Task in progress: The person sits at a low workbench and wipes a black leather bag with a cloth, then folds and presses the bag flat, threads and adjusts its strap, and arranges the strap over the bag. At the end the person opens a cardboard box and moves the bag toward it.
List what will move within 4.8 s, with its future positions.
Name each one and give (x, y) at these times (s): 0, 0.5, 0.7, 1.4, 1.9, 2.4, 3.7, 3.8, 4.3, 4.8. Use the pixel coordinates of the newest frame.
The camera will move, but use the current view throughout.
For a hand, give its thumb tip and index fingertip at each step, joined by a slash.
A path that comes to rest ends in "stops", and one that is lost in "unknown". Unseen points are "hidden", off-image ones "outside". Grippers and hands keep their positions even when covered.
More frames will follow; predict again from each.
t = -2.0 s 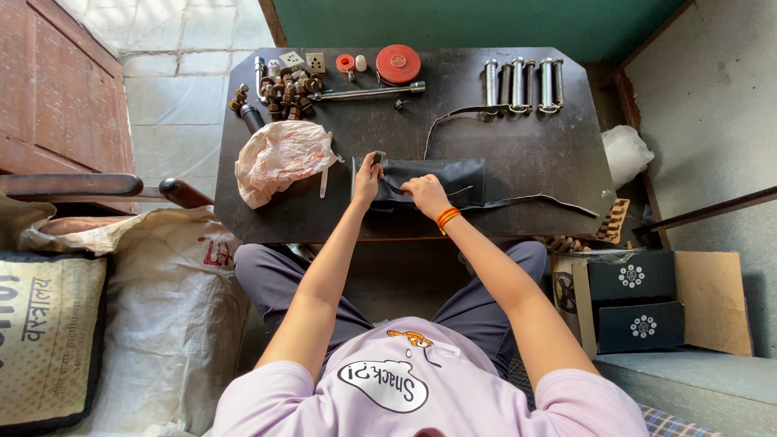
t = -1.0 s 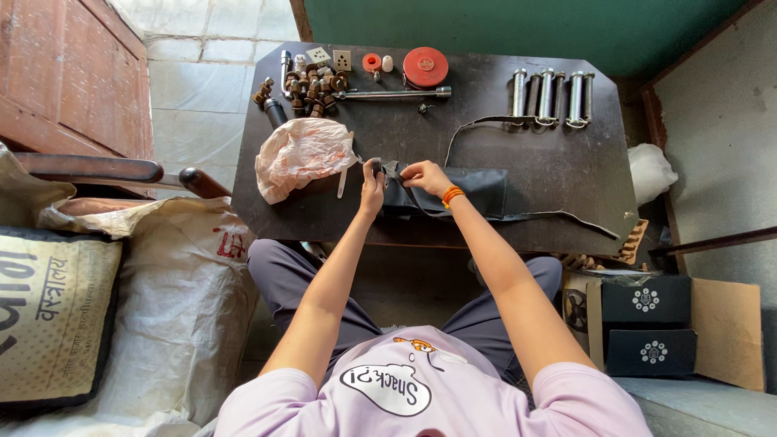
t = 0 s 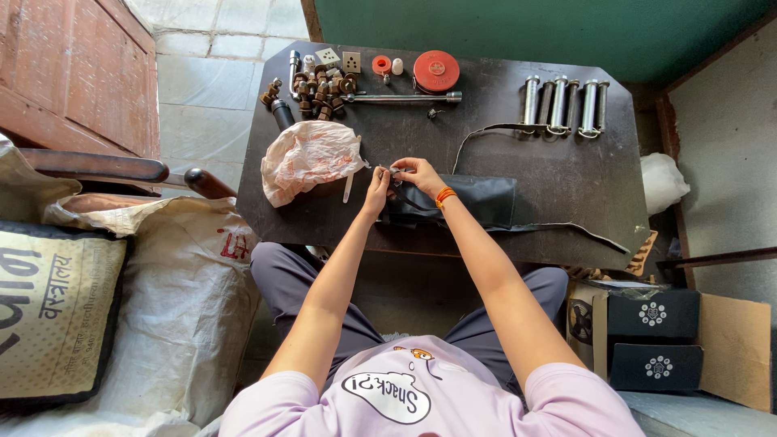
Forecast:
left hand: (387, 169)/(391, 174) (398, 178)/(389, 173) (398, 194)/(381, 175) (390, 217)/(394, 208) (384, 225)/(389, 210) (381, 217)/(381, 209) (454, 189)/(447, 176) (462, 183)/(454, 171) (466, 165)/(453, 158) (473, 154)/(464, 154)
right hand: (396, 174)/(392, 167) (403, 186)/(412, 163) (405, 198)/(406, 191) (432, 110)/(425, 116) (412, 99)/(410, 105) (414, 108)/(412, 120) (477, 234)/(481, 226) (474, 233)/(480, 226) (476, 226)/(470, 225) (496, 225)/(489, 224)

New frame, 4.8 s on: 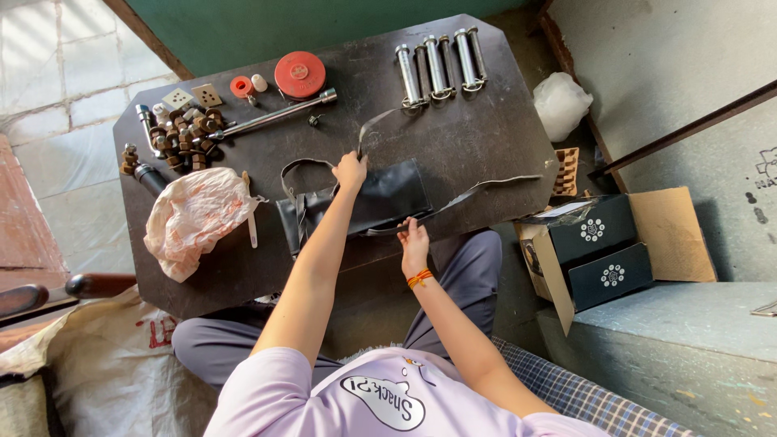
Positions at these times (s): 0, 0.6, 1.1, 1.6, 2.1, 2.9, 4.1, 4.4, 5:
black leather roll-up bag with straps: (353, 206) (348, 221) (345, 225) (343, 222) (344, 224) (343, 223) (345, 219) stops
left hand: (368, 154)/(359, 156) (367, 138)/(367, 139) (364, 146)/(360, 137) (349, 138)/(351, 142) (352, 141)/(358, 137) (364, 181)/(358, 165) (336, 180)/(343, 163) (302, 187)/(311, 171) (242, 206)/(257, 201)
right hand: (414, 218)/(407, 219) (442, 166)/(429, 158) (375, 129)/(372, 129) (359, 143)/(365, 130) (360, 148)/(359, 142) (358, 184)/(372, 165) (377, 148)/(386, 137) (407, 134)/(411, 134) (452, 168)/(458, 167)

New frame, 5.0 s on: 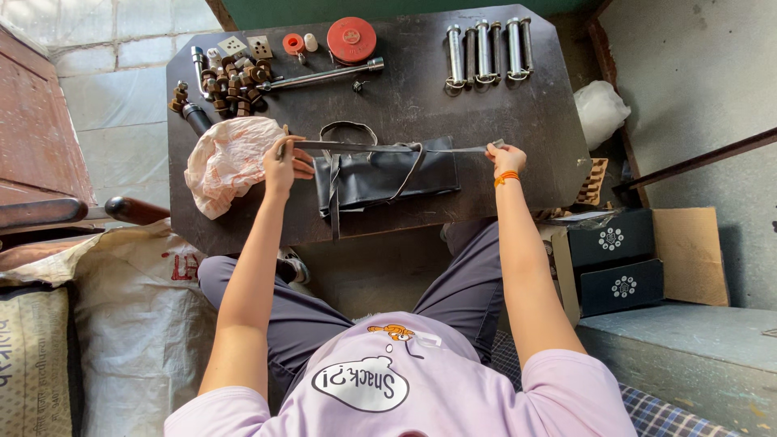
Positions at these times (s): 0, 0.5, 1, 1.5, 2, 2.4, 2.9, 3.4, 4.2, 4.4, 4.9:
left hand: (289, 141)/(302, 139) (308, 150)/(272, 138) (402, 163)/(401, 148) (389, 136)/(386, 132) (382, 111)/(385, 108) (383, 103)/(386, 102) (388, 95)/(389, 92) (385, 90)/(385, 89) (407, 126)/(396, 114) (408, 157)/(406, 150) (388, 200)/(396, 190)
right hand: (488, 142)/(494, 142) (461, 161)/(490, 137) (430, 172)/(431, 167) (414, 172)/(417, 178) (403, 188)/(406, 200) (400, 196)/(404, 208) (400, 195)/(403, 207) (399, 197)/(401, 209) (420, 207)/(420, 204) (427, 191)/(428, 194) (405, 151)/(405, 154)

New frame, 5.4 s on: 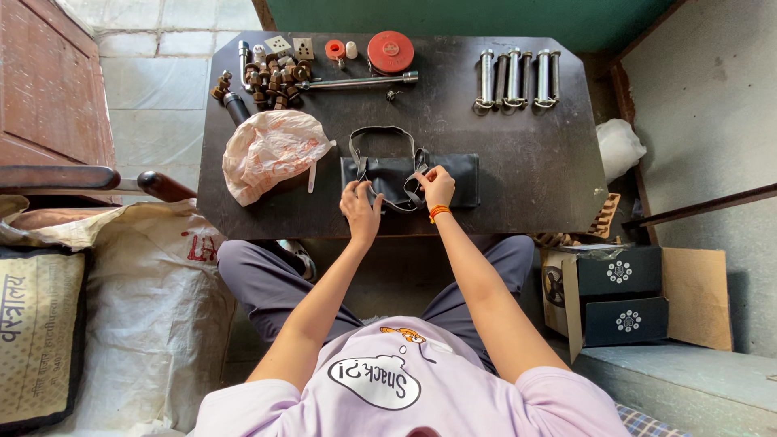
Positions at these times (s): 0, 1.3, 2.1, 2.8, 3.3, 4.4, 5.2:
black leather roll-up bag with straps: (409, 182) (409, 182) (405, 182) (394, 167) (393, 165) stops
left hand: (382, 197)/(369, 185) (366, 186)/(334, 185) (359, 181)/(335, 178) (349, 167)/(323, 167) (349, 165)/(322, 166) (345, 161)/(320, 161) (351, 164)/(337, 158)
right hand: (417, 173)/(427, 179) (456, 188)/(476, 177) (447, 189)/(462, 170) (437, 172)/(451, 153) (435, 170)/(449, 151) (428, 154)/(470, 149) (438, 153)/(449, 144)

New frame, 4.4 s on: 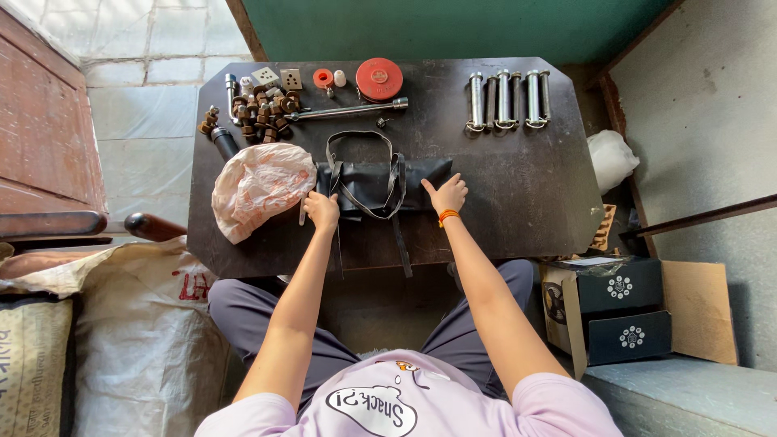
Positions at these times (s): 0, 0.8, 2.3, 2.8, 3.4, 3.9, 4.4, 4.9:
black leather roll-up bag with straps: (382, 186) (386, 187) (653, 88) (568, 154) (531, 168) (526, 154) (538, 152) (539, 148)
left hand: (338, 190)/(313, 190) (343, 193)/(329, 187) (597, 88)/(574, 76) (527, 160)/(512, 151) (498, 173)/(487, 166) (493, 158)/(478, 156) (504, 184)/(502, 160) (506, 180)/(514, 161)
right hand: (421, 179)/(462, 172) (431, 179)/(441, 169) (756, 87)/outside (645, 147)/(662, 143) (599, 154)/(612, 150) (592, 135)/(614, 136) (554, 167)/(576, 152) (554, 163)/(577, 149)

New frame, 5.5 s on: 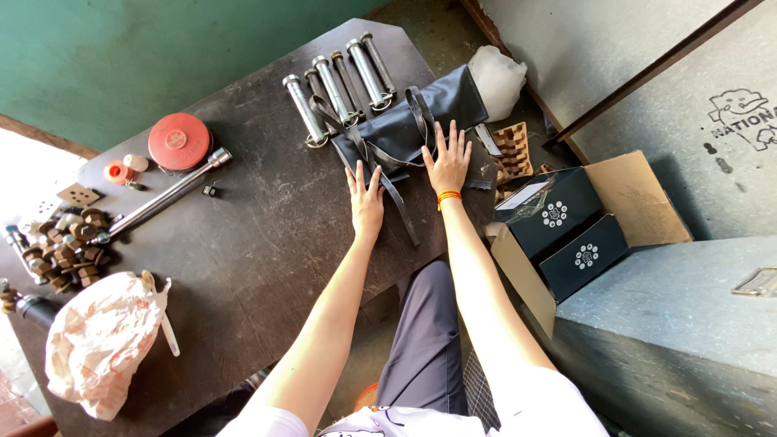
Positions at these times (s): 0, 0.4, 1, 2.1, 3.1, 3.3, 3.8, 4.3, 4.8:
white and pink plastic bag: (103, 339) (103, 339) (103, 339) (108, 333) outside (23, 409) (82, 397) (73, 408) (78, 412)
left hand: (382, 188)/(378, 166) (370, 215)/(354, 193) (288, 290)/(262, 276) (145, 359)/(65, 370) outside (21, 414)/outside (138, 392)/(101, 373) (107, 391)/(100, 376) (127, 404)/(68, 409)
right hand: (423, 145)/(438, 121) (444, 167)/(459, 152) (348, 235)/(354, 217) (153, 338)/(153, 308) (57, 401)/(18, 388) (82, 403)/(27, 392) (143, 388)/(111, 381) (107, 382)/(90, 375) (114, 412)/(90, 379)

